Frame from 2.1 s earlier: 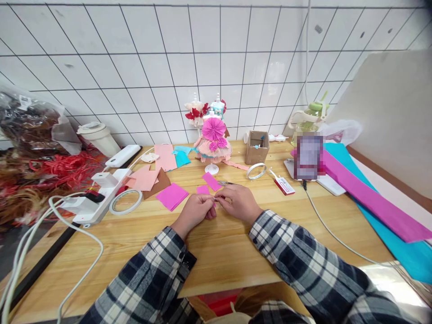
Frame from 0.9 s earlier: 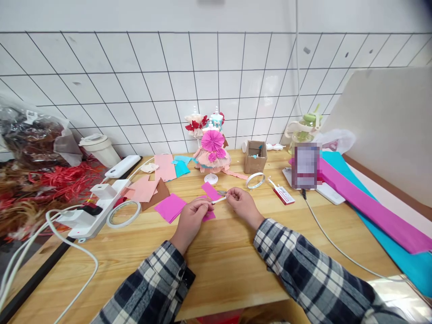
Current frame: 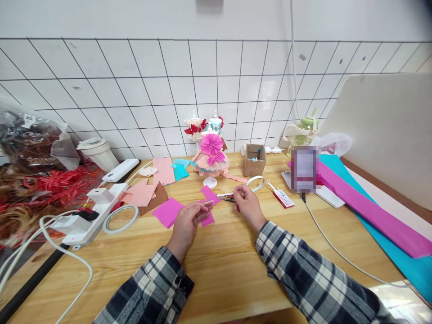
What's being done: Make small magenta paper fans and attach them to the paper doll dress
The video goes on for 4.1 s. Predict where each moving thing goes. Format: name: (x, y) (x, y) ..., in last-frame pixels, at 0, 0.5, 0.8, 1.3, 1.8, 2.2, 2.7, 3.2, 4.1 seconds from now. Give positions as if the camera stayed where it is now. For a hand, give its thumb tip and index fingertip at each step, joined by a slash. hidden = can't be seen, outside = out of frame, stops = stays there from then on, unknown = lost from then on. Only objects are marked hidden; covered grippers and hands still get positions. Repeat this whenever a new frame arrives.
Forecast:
small black thread snips: (229, 199) (229, 199) (229, 199) (229, 199) (229, 198) (220, 209) (222, 203) (219, 209) (223, 206)
white tape backing strip: (225, 194) (264, 159) (259, 154) hidden hidden hidden hidden hidden hidden
left hand: (202, 206)/(206, 211) (215, 209)/(218, 215) (216, 209)/(219, 217) (212, 208)/(215, 214) (208, 210)/(211, 217) (207, 212)/(211, 219) (204, 209)/(208, 216) (208, 210)/(211, 218) (216, 216)/(216, 204)
right hand: (232, 191)/(234, 193) (274, 159)/(273, 159) (265, 157)/(265, 155) (273, 163)/(272, 157) (228, 201)/(222, 191) (220, 209)/(216, 207) (223, 205)/(219, 201) (222, 208)/(218, 208) (224, 209)/(223, 210)

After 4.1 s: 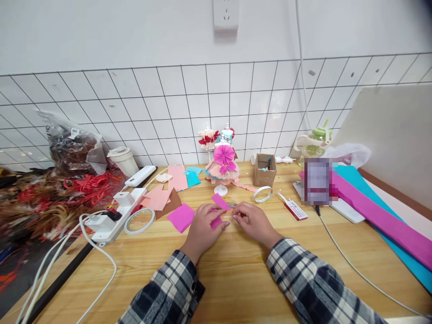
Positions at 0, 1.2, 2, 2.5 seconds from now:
left hand: (227, 223)/(228, 211) (226, 218)/(227, 210) (227, 219)/(230, 217) (220, 231)/(222, 224)
right hand: (235, 216)/(234, 217) (245, 208)/(242, 207) (250, 213)/(248, 209) (241, 213)/(238, 208)

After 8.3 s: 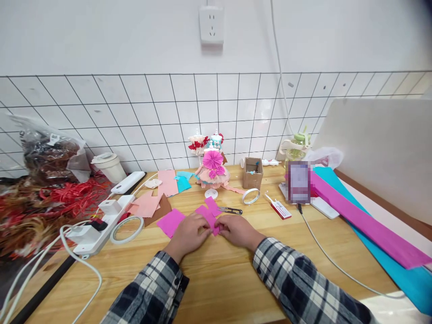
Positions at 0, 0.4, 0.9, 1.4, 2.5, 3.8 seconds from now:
left hand: (212, 228)/(211, 229) (214, 234)/(209, 234) (216, 237)/(215, 234) (215, 234)/(216, 235) (211, 227)/(213, 225) (211, 224)/(212, 224)

